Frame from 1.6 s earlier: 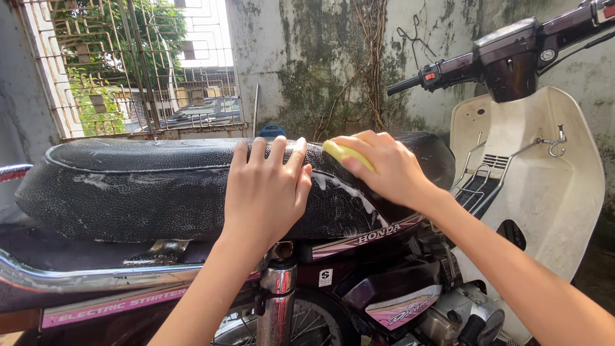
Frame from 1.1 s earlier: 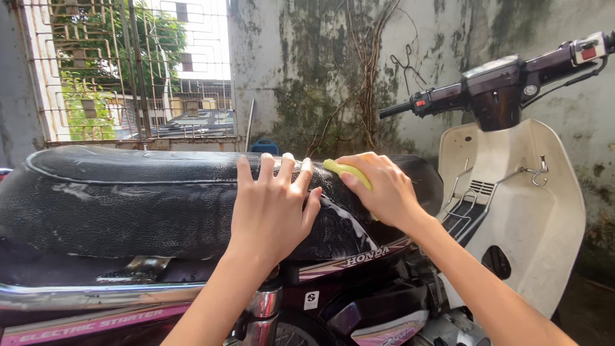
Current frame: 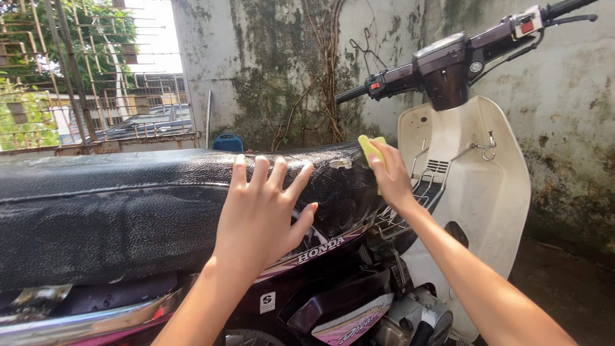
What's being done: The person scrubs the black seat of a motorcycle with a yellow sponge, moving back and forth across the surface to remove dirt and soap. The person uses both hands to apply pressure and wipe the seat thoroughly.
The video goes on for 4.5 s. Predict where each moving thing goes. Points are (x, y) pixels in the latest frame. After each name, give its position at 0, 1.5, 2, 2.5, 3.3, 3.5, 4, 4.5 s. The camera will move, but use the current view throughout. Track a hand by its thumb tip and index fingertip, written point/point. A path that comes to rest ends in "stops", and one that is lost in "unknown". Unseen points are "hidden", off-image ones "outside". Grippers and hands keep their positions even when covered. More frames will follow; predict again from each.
yellow sponge: (373, 154) (311, 216) (313, 218) (304, 206) (280, 186) (229, 171) (160, 161) (151, 146)
left hand: (312, 213)/(307, 174) (269, 222)/(257, 170) (261, 230)/(249, 176) (258, 231)/(245, 172) (129, 220)/(109, 159) (108, 221)/(95, 161) (84, 200)/(79, 153) (51, 189)/(42, 160)
right hand: (370, 155)/(369, 144) (278, 206)/(267, 180) (293, 225)/(305, 218) (290, 217)/(282, 191) (260, 195)/(241, 171) (191, 181)/(165, 154) (111, 177)/(114, 148) (117, 127)/(122, 134)

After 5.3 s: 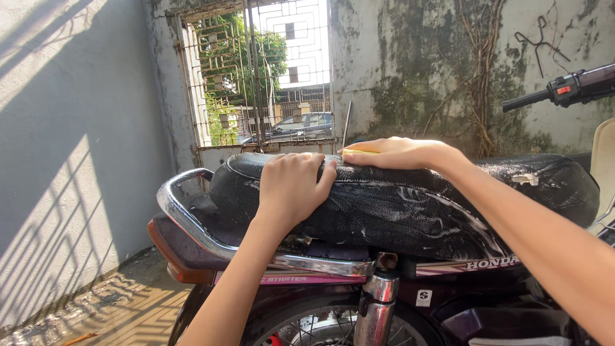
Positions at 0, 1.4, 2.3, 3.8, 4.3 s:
yellow sponge: (365, 152) (367, 182) (364, 171) (375, 135) (374, 155)
left hand: (332, 164)/(321, 162) (317, 176)/(319, 161) (317, 176)/(316, 160) (327, 154)/(326, 142) (338, 153)/(327, 151)
right hand: (344, 157)/(342, 155) (340, 204)/(337, 168) (351, 170)/(345, 155) (374, 143)/(351, 140) (354, 161)/(349, 163)

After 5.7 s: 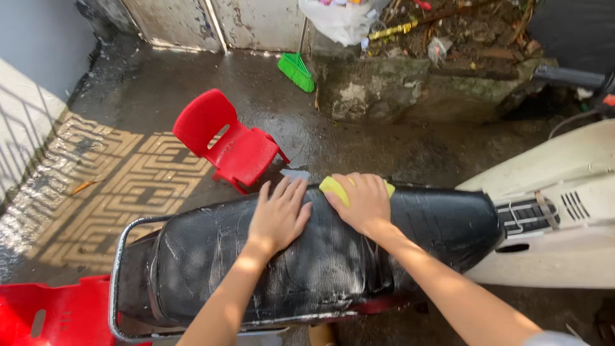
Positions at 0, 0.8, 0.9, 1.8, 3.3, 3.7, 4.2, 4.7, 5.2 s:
yellow sponge: (348, 190) (421, 199) (414, 187) (448, 191) (488, 189) (493, 200) (495, 209) (490, 202) (476, 194)
left hand: (311, 206)/(307, 182) (376, 213)/(358, 185) (396, 212)/(374, 185) (447, 210)/(428, 182) (463, 207)/(446, 183) (463, 207)/(446, 182) (461, 208)/(445, 183) (460, 207)/(445, 183) (453, 203)/(442, 183)
right hand: (327, 196)/(334, 179) (404, 208)/(409, 185) (401, 193)/(403, 175) (438, 199)/(441, 181) (495, 180)/(481, 180) (498, 201)/(488, 189) (489, 217)/(472, 204) (478, 207)/(464, 194) (462, 200)/(448, 184)

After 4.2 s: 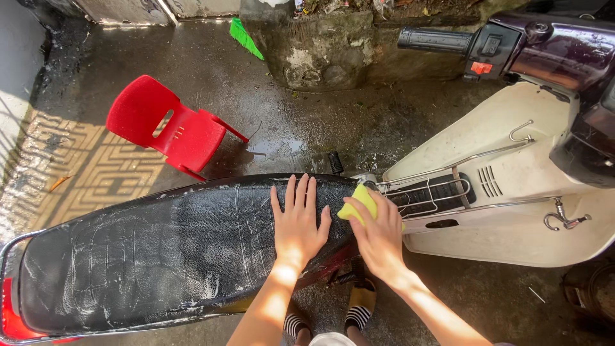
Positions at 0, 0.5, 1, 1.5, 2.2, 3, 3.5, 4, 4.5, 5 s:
yellow sponge: (364, 207) (359, 199) (348, 190) (343, 176) (297, 177) (175, 203) (128, 212) (107, 216) (134, 232) (141, 266)
left hand: (326, 208)/(314, 180) (326, 207)/(314, 180) (318, 203)/(314, 180) (321, 198)/(313, 176) (181, 223)/(176, 196) (102, 257)/(91, 228) (94, 258)/(63, 231) (102, 259)/(71, 232) (103, 257)/(69, 233) (98, 256)/(68, 232)
right hand: (353, 217)/(346, 200) (342, 206)/(336, 190) (328, 199)/(323, 180) (319, 171)/(318, 160) (276, 172)/(287, 163) (158, 201)/(169, 186) (106, 211)/(124, 202) (78, 227)/(107, 209) (117, 249)/(112, 224) (130, 285)/(115, 263)

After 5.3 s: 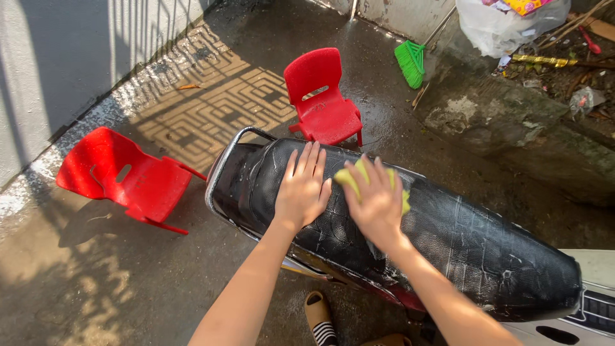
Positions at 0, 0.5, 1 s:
yellow sponge: (369, 185) (365, 205) (366, 201)
right hand: (346, 184)/(348, 163) (338, 204)/(340, 184) (340, 210)/(340, 186)

